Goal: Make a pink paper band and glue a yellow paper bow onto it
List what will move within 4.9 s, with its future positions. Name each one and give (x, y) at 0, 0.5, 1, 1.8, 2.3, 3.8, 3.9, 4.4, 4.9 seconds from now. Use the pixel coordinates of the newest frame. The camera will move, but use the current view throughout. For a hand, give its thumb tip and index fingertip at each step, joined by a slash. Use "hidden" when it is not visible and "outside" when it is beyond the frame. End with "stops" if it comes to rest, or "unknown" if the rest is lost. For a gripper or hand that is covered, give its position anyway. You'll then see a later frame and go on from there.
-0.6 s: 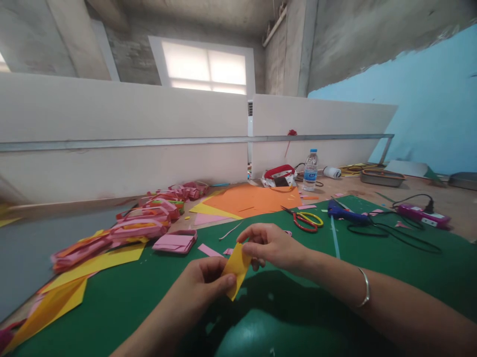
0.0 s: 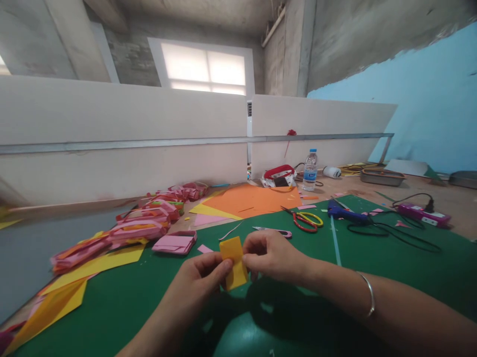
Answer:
small folded yellow paper: (234, 263) (236, 265) (231, 263) (228, 257) (228, 263) (233, 256) (232, 258) (230, 268) (216, 255)
left hand: (239, 262)/(237, 274) (234, 261)/(234, 256) (229, 263)/(235, 265) (236, 262)/(232, 252) (239, 270)/(238, 258) (232, 251)/(232, 264) (238, 261)/(234, 267) (242, 270)/(237, 276) (230, 255)/(222, 263)
right hand: (248, 265)/(244, 263) (245, 260)/(241, 253) (237, 264)/(234, 252) (235, 264)/(234, 257) (244, 263)/(238, 269) (243, 252)/(235, 251) (244, 252)/(233, 254) (240, 276)/(238, 275) (292, 191)/(289, 197)

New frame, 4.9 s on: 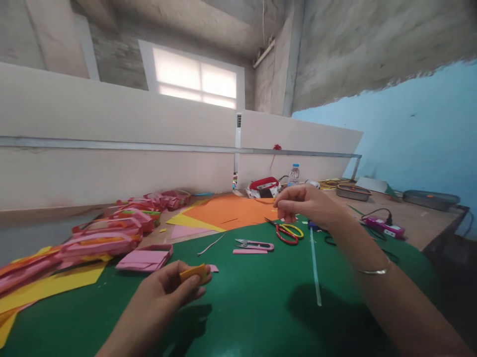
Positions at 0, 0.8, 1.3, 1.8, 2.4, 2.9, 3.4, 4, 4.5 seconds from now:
small folded yellow paper: (194, 273) (195, 273) (195, 272) (194, 275) (201, 282) (181, 263) (187, 264) stops
scissors with red and yellow handles: (285, 231) (285, 231) (282, 230) (258, 203) (204, 273) (219, 277) stops
left hand: (209, 272)/(200, 281) (209, 273)/(204, 278) (208, 272)/(204, 278) (204, 271)/(202, 274) (217, 284)/(209, 288) (197, 266)/(191, 260) (200, 263)/(197, 262) (201, 265)/(199, 259) (202, 266)/(195, 259)
right hand: (275, 205)/(272, 210) (277, 221)/(278, 216) (281, 225)/(282, 221) (263, 217)/(258, 201) (201, 309)/(206, 265) (210, 308)/(205, 258) (210, 310)/(208, 265) (205, 307)/(212, 277) (204, 306)/(212, 277)

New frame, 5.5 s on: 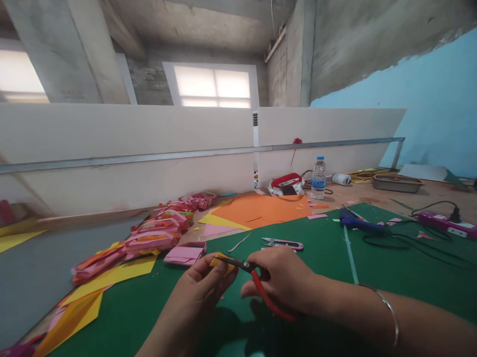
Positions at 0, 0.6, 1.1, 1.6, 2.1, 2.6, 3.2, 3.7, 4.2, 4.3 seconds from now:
small folded yellow paper: (219, 260) (221, 264) (220, 264) (223, 266) (224, 267) (227, 272) (230, 275) (228, 274) (230, 279) (230, 277)
scissors with red and yellow handles: (256, 277) (260, 273) (261, 271) (263, 270) (265, 271) (263, 275) (262, 276) (259, 281) (291, 233) (292, 233)
pink thread snips: (285, 244) (285, 244) (285, 244) (285, 244) (285, 244) (285, 244) (285, 244) (285, 244) (285, 244) (283, 235)
left hand: (229, 263)/(228, 256) (232, 261)/(228, 263) (230, 262)/(229, 265) (234, 271)/(232, 276) (232, 273)/(233, 276) (238, 277)/(236, 282) (235, 278)/(236, 286) (233, 288)/(237, 294) (240, 275)/(235, 282) (239, 274)/(235, 280)
right hand: (238, 299)/(255, 279) (242, 291)/(263, 273) (244, 290)/(267, 272) (252, 294)/(265, 268) (255, 295)/(270, 271) (253, 297)/(267, 272) (253, 300)/(268, 276) (249, 308)/(267, 281) (287, 232)/(289, 227) (289, 233)/(290, 227)

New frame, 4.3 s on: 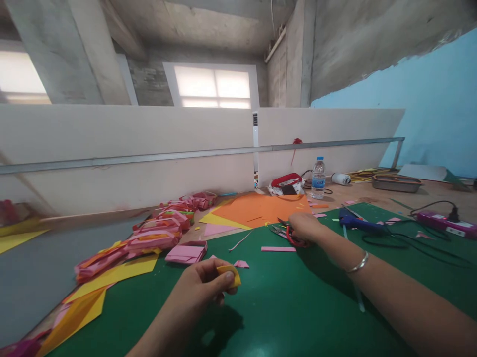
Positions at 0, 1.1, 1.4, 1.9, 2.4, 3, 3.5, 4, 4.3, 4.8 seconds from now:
small folded yellow paper: (230, 275) (221, 263) (221, 263) (224, 265) (225, 267) (225, 269) (226, 269) (225, 268) (225, 267) (231, 274)
scissors with red and yellow handles: (292, 232) (257, 264) (256, 266) (256, 266) (256, 267) (257, 269) (272, 230) (300, 226) (300, 225) (306, 227)
left hand: (240, 272)/(236, 278) (231, 265)/(230, 265) (230, 266)/(232, 265) (232, 268)/(232, 269) (233, 266)/(234, 268) (232, 270)/(234, 271) (235, 269)/(235, 272) unknown
right hand: (289, 232)/(290, 226) (246, 287)/(245, 255) (247, 291)/(246, 259) (246, 291)/(250, 262) (247, 291)/(251, 265) (247, 291)/(254, 264) (264, 240)/(268, 229) (297, 226)/(298, 220) (294, 225)/(295, 219) (237, 282)/(242, 288)

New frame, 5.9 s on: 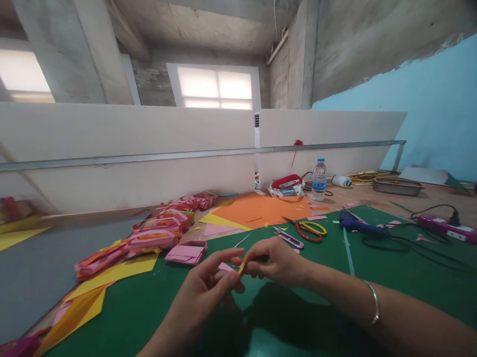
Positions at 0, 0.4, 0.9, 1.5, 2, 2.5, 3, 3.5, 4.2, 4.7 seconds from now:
small folded yellow paper: (242, 267) (246, 273) (242, 274) (237, 278) (227, 267) (223, 269) (214, 257) stops
scissors with red and yellow handles: (306, 228) (306, 228) (306, 228) (306, 228) (306, 228) (301, 228) (254, 244) (247, 271) (249, 270) (250, 271)
left hand: (245, 269)/(245, 256) (248, 274)/(245, 264) (237, 275)/(233, 256) (245, 276)/(239, 279) (233, 266)/(226, 264) (230, 264)/(222, 265) (220, 255)/(216, 257) (222, 255)/(218, 253) stops
right hand: (242, 271)/(242, 276) (244, 260)/(242, 277) (252, 273)/(236, 250) (248, 279)/(235, 258) (285, 224)/(286, 221) (298, 230)/(299, 224) (265, 248)/(253, 230) (252, 284)/(245, 261) (253, 284)/(246, 262) (253, 285)/(251, 269)

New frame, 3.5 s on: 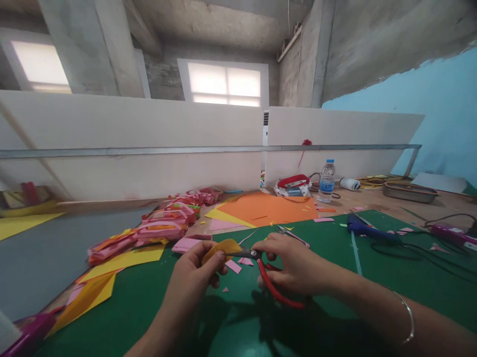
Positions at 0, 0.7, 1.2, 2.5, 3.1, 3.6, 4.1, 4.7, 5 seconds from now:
left hand: (230, 250)/(225, 248) (232, 250)/(226, 249) (232, 253)/(226, 251) (230, 251)/(225, 248) (229, 251)/(225, 247) (229, 251)/(226, 248) (230, 253)/(227, 252) (235, 258)/(228, 257) (233, 254)/(229, 255)
right hand: (259, 281)/(252, 257) (260, 280)/(253, 259) (260, 282)/(258, 266) (256, 287)/(267, 275) (257, 285)/(266, 274) (258, 288)/(272, 279) (260, 289)/(275, 282) (257, 293)/(271, 285) (259, 293)/(271, 284)

